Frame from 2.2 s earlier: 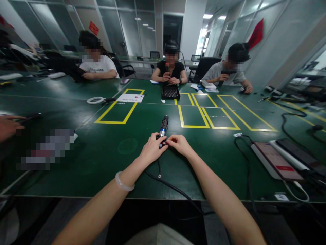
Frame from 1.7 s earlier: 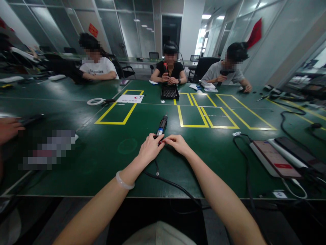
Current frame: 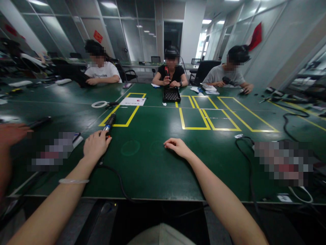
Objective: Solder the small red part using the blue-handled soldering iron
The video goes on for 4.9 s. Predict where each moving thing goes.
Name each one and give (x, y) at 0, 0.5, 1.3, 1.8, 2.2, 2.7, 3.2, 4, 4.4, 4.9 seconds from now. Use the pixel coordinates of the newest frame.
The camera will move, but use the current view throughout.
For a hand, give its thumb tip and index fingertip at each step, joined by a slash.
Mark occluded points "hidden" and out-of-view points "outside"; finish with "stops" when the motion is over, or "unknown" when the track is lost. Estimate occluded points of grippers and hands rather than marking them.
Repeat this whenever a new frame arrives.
left hand: (111, 138)/(106, 132) (109, 136)/(103, 137) (167, 140)/(169, 136) (165, 139)/(168, 137) (167, 144)/(167, 142) (165, 144)/(166, 141) (166, 143)/(167, 144) (159, 138)/(160, 135) (122, 137)/(113, 123) (110, 142)/(107, 129)

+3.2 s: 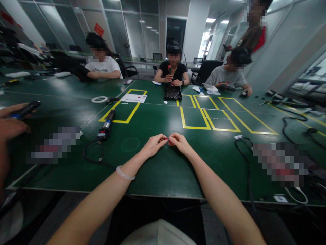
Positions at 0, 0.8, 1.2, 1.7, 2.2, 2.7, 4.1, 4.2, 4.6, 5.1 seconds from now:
blue and black corded soldering iron: (107, 125) (107, 125) (107, 125) (110, 124) (129, 126) (162, 131) (167, 130) (167, 130) (164, 130) (142, 128)
left hand: (167, 141)/(168, 142) (160, 135)/(161, 133) (122, 133)/(114, 119) (110, 138)/(107, 125) (129, 140)/(129, 129) (164, 150)/(164, 135) (166, 143)/(166, 138) (167, 143)/(167, 138) (164, 144)/(164, 138) (142, 141)/(142, 135)

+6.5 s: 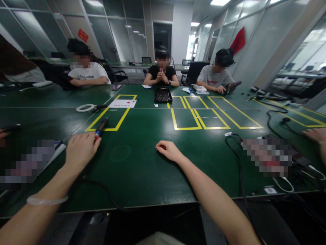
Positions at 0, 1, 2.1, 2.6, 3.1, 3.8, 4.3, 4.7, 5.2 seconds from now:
blue and black corded soldering iron: (98, 132) (91, 136) stops
left hand: (100, 139)/(95, 139) (155, 142)/(157, 141) (154, 144)/(153, 155) (154, 143)/(150, 157) (154, 144)/(154, 152) (155, 147)/(155, 146) (155, 147)/(154, 149) (153, 148)/(154, 149) (108, 147)/(102, 133)
right hand: (158, 148)/(156, 150) (156, 150)/(156, 148) (155, 147)/(157, 149) (155, 149)/(156, 148) (156, 146)/(157, 145) stops

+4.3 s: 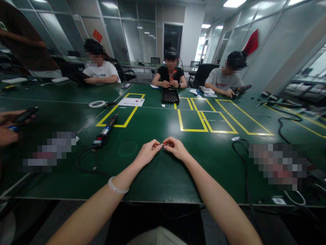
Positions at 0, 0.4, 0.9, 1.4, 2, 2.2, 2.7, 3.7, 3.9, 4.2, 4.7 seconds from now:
blue and black corded soldering iron: (105, 131) (105, 131) (105, 131) (108, 131) (145, 135) (156, 136) (159, 137) stops
left hand: (162, 145)/(161, 148) (160, 146)/(161, 147) (117, 142)/(113, 128) (111, 145)/(106, 137) (148, 152)/(144, 140) (158, 154)/(155, 142) (162, 154)/(157, 142) (161, 154)/(157, 140) (161, 154)/(157, 139) (164, 148)/(157, 141) (159, 148)/(154, 138)

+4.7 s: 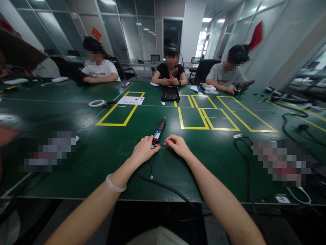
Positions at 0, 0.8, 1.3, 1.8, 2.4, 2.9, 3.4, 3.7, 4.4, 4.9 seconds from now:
blue and black corded soldering iron: (157, 134) (155, 132) (153, 131) (153, 129) (153, 130) (153, 130) (151, 130) (147, 130) (132, 129) (110, 125)
left hand: (159, 147)/(154, 137) (157, 144)/(152, 137) (155, 141)/(150, 133) (156, 142)/(156, 134) (156, 142)/(155, 133) (155, 142)/(154, 133) (152, 142)/(152, 133) (148, 141)/(148, 133) (134, 140)/(133, 132) (113, 135)/(110, 128)

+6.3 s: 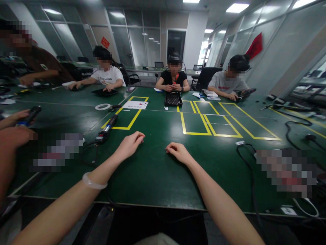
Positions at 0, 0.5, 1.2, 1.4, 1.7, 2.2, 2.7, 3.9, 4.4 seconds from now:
left hand: (143, 137)/(144, 137) (164, 148)/(165, 143) (164, 152)/(165, 146) (163, 151)/(164, 148) (163, 151)/(164, 149) (164, 151)/(163, 149) (162, 149)/(164, 149) (158, 149)/(159, 143) (108, 139)/(102, 130)

